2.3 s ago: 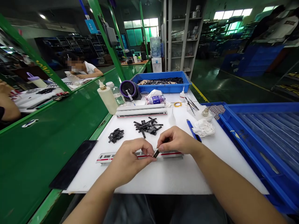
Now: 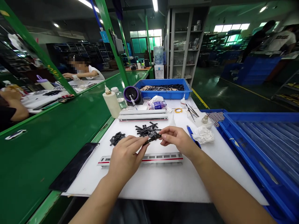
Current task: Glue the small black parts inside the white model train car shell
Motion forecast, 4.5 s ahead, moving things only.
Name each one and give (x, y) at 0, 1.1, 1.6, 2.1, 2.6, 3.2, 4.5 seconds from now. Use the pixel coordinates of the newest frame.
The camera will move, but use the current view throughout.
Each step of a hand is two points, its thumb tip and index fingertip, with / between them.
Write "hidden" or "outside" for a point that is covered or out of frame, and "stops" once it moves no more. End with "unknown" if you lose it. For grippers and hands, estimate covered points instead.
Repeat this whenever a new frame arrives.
small black plastic strip: (154, 138) (162, 140) (169, 146) (166, 140) (163, 142) (158, 139) (172, 127)
left hand: (147, 145)/(149, 139) (160, 144)/(163, 145) (164, 148)/(169, 149) (167, 143)/(168, 147) (167, 141)/(167, 143) (154, 135)/(150, 139) (138, 135)/(138, 136)
right hand: (160, 137)/(159, 136) (164, 138)/(164, 139) (168, 142)/(167, 142) (169, 132)/(170, 136) (170, 134)/(170, 136) (171, 133)/(169, 136) (175, 126)/(175, 128)

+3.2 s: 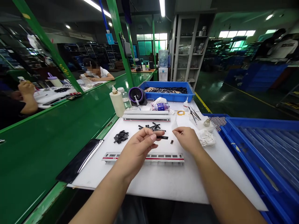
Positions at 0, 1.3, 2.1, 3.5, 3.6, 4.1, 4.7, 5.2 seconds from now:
white model train car shell with red stripe: (146, 157) (146, 157) (133, 155) (112, 164) (112, 164) (115, 157) (119, 155) (119, 157)
small black plastic strip: (162, 138) (175, 128) (174, 135) (158, 147) stops
small white glue squeeze bottle: (175, 124) (175, 124) (175, 124) (175, 124) (175, 124) (179, 122) (176, 131) (171, 134)
left hand: (158, 134)/(155, 137) (142, 133)/(141, 135) (157, 161)/(167, 152) (149, 153)/(157, 151) (150, 153)/(157, 151) (151, 149)/(157, 149) (152, 150)/(157, 149) (153, 150)/(158, 149)
right hand: (174, 133)/(171, 136) (178, 126)/(177, 128) (176, 133)/(176, 135) (176, 127)/(182, 118) (172, 128)/(178, 119) (178, 120)/(178, 110) (170, 127)/(169, 134) (163, 131)/(165, 138)

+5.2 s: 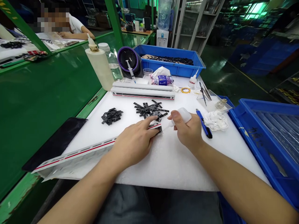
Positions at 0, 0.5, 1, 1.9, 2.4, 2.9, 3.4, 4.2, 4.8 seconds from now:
small white glue squeeze bottle: (181, 117) (179, 117) (180, 116) (220, 100) (187, 103) (184, 107) stops
thin metal applicator rod: hidden hidden hidden hidden hidden hidden (222, 97) (175, 123) (165, 126)
right hand: (172, 112)/(170, 121) (171, 112)/(169, 122) (171, 112)/(169, 121) (219, 92)/(203, 101) (183, 105)/(184, 99) (183, 110)/(187, 98) (230, 93)/(230, 94) (188, 109)/(189, 114) (169, 120)/(169, 123)

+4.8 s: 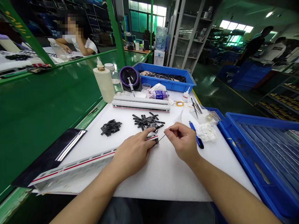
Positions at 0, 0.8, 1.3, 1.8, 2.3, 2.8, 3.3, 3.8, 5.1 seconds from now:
white model train car shell with red stripe: (100, 161) (104, 158) (101, 159) (101, 158) (106, 160) (145, 159) (135, 160) (150, 159) (156, 153)
small black plastic strip: (156, 141) (157, 140) hidden hidden hidden hidden hidden (187, 161) (190, 157)
small black rectangular piece: (173, 135) (173, 135) (173, 134) (172, 134) (176, 130) (190, 115) (156, 164) (104, 165) hidden
small white glue squeeze bottle: (178, 119) (178, 119) (178, 119) (178, 119) (178, 119) (178, 119) (178, 119) (178, 119) (142, 123)
thin metal applicator rod: (162, 138) (212, 112) hidden hidden hidden hidden hidden hidden hidden
left hand: (150, 146)/(156, 144) (151, 145)/(156, 145) (150, 144)/(157, 143) (152, 141)/(157, 140) (154, 147)/(157, 143) (185, 164)/(187, 156) (100, 179)/(111, 157) (103, 171)/(106, 150) (117, 162)/(113, 161)
right hand: (165, 132)/(166, 135) (217, 106)/(220, 105) (173, 135)/(172, 133) (174, 136)/(172, 136) (179, 129)/(177, 130) (192, 115)/(192, 115) (158, 157)/(156, 160) (109, 171)/(102, 172) (141, 114)/(133, 113)

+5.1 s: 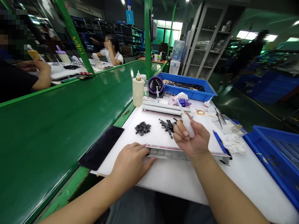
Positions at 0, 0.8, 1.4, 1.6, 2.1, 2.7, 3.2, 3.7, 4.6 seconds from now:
small white glue squeeze bottle: (188, 124) (166, 143) (164, 145) (163, 145) (164, 144) (164, 144) (235, 110) (203, 127) (202, 131)
right hand: (189, 117)/(178, 116) (155, 141)/(156, 151) (153, 142)/(161, 156) (153, 142)/(161, 155) (154, 142)/(163, 156) (154, 142)/(164, 155) (234, 109)/(222, 107) (203, 131)/(202, 126) (244, 118)/(245, 122)

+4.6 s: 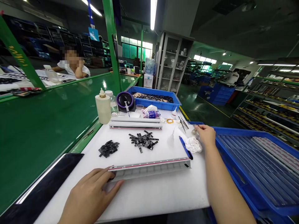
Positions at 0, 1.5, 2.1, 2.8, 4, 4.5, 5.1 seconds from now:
white model train car shell with red stripe: (152, 168) (149, 171) (150, 170) (140, 172) (127, 146) (133, 170) (133, 169)
small black plastic strip: (187, 166) (180, 171) (184, 169) hidden hidden hidden hidden
thin metal applicator rod: (194, 129) (206, 142) (199, 126) hidden hidden hidden hidden
left hand: (120, 180)/(113, 178) (119, 182)/(112, 184) (119, 180)/(112, 181) (119, 179)/(111, 184) (113, 169)/(92, 137) (121, 181)/(133, 164) (151, 146)/(148, 140)
right hand: (197, 124)/(199, 127) (194, 137)/(198, 141) (200, 120)/(202, 124) (168, 173)/(161, 162) (141, 184)/(142, 167) (159, 147)/(154, 144) (161, 141)/(157, 142)

